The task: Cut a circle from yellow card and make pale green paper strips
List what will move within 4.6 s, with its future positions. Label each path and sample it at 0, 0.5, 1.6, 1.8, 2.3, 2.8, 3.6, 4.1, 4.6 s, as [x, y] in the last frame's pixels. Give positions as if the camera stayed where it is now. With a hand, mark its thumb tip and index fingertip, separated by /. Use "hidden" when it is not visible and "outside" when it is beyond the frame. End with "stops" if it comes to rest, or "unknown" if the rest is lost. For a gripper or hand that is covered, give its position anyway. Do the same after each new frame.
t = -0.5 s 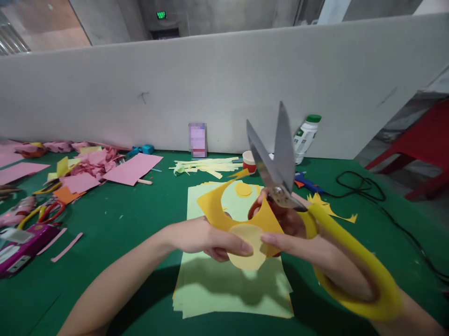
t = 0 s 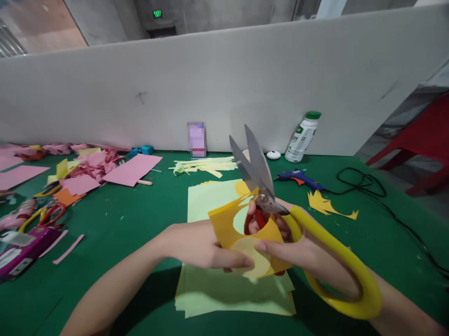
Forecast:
large scissors with red and yellow handles: [265, 201] [306, 187] [258, 225] [251, 227] [250, 228] [252, 228] [249, 230] [251, 229] [254, 229]
pale yellow circle template: [250, 257] [253, 229] [185, 164] [183, 165] [206, 186] [221, 206] [221, 209] [218, 207] [219, 212]
folded yellow card with cut-outs: [228, 224] [254, 190] [160, 139] [155, 136] [183, 152] [199, 170] [203, 167] [207, 162] [208, 161]
left hand: [253, 266]/[241, 271] [267, 231]/[262, 253] [195, 161]/[188, 185] [196, 161]/[188, 187] [214, 183]/[205, 207] [225, 205]/[226, 248] [225, 206]/[220, 238] [222, 204]/[213, 233] [226, 209]/[227, 256]
right hand: [255, 241]/[250, 219] [265, 212]/[268, 203] [257, 262]/[230, 244] [248, 268]/[227, 254] [242, 251]/[228, 235] [243, 251]/[235, 251] [240, 243]/[245, 269] [240, 243]/[242, 262] [244, 253]/[236, 257]

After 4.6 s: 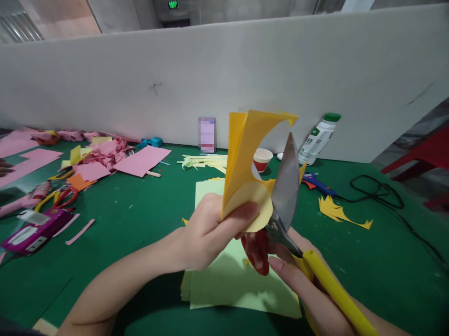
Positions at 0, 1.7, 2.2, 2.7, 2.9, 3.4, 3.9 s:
pale yellow circle template: [250, 207] [241, 203] [241, 201] [242, 204] [241, 204] [238, 205] [237, 205]
left hand: [259, 205]/[258, 253] [256, 206]/[249, 230] [255, 204]/[245, 225] [256, 205]/[243, 225] [255, 206]/[238, 224] [254, 209]/[226, 223] [253, 210]/[229, 226]

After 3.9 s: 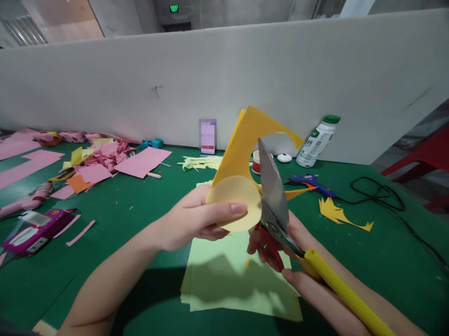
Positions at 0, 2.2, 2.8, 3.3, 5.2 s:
large scissors with red and yellow handles: [275, 229] [301, 209] [302, 221] [289, 219] hidden
pale yellow circle template: [234, 203] [245, 217] [245, 231] [241, 238] [215, 165]
folded yellow card with cut-outs: [241, 147] [255, 190] [260, 216] [255, 219] [231, 135]
left hand: [250, 208]/[227, 224] [257, 220]/[237, 229] [254, 237]/[227, 244] [253, 243]/[219, 238] [219, 163]/[206, 192]
right hand: [278, 259]/[254, 212] [301, 248]/[280, 192] [304, 251]/[277, 202] [297, 252]/[284, 229] unknown

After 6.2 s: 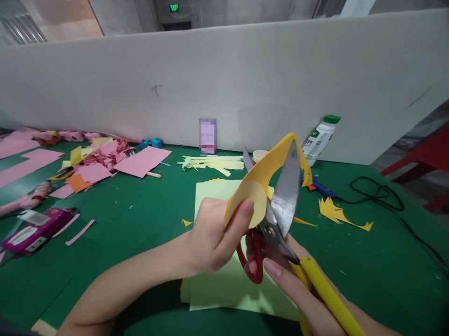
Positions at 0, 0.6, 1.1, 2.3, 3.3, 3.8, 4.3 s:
left hand: [255, 208]/[252, 255] [259, 214]/[254, 262] [258, 213]/[253, 256] [252, 207]/[253, 254] [254, 215]/[259, 254] [252, 210]/[253, 247] [255, 214]/[256, 269]
right hand: [261, 256]/[245, 245] [264, 253]/[240, 227] [259, 249]/[237, 220] [259, 251]/[254, 261] [258, 249]/[260, 271] [256, 249]/[263, 272] [267, 256]/[252, 255]

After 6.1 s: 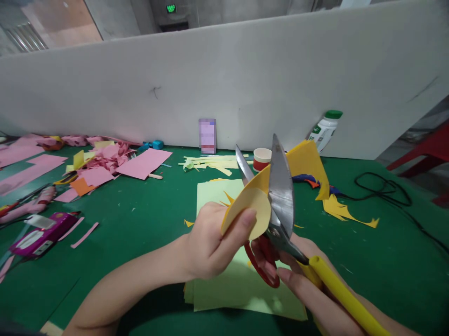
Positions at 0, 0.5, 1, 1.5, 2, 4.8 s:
pale yellow circle template: [248, 214] [249, 217] [250, 217] [248, 217] [249, 219] [238, 217]
folded yellow card with cut-outs: [302, 161] [317, 170] [317, 174] [317, 178] [323, 188] [307, 212]
left hand: [252, 216]/[254, 257] [259, 219]/[257, 260] [257, 220]/[267, 264] [256, 219]/[236, 251] [258, 218]/[228, 250] [253, 220]/[219, 238]

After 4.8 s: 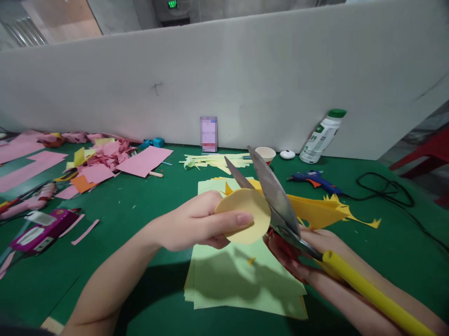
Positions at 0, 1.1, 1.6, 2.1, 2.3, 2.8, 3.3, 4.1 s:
large scissors with red and yellow handles: [285, 229] [280, 229] [277, 228] [275, 228] [272, 229] [270, 224] [281, 191] [297, 177]
pale yellow circle template: [243, 216] [240, 218] [237, 216] [233, 213] [235, 218] [233, 213] [245, 234] [258, 176]
folded yellow card with cut-outs: [316, 211] [302, 215] [297, 216] [291, 217] [286, 211] [278, 213] [266, 222] [251, 234]
left hand: [258, 219]/[222, 237] [253, 224]/[218, 234] [250, 224]/[215, 230] [245, 223]/[211, 228] [249, 226]/[213, 229] [246, 223]/[212, 224] [257, 243]/[218, 233] [259, 183]/[252, 202]
right hand: [285, 247]/[266, 258] [283, 251]/[272, 264] unknown

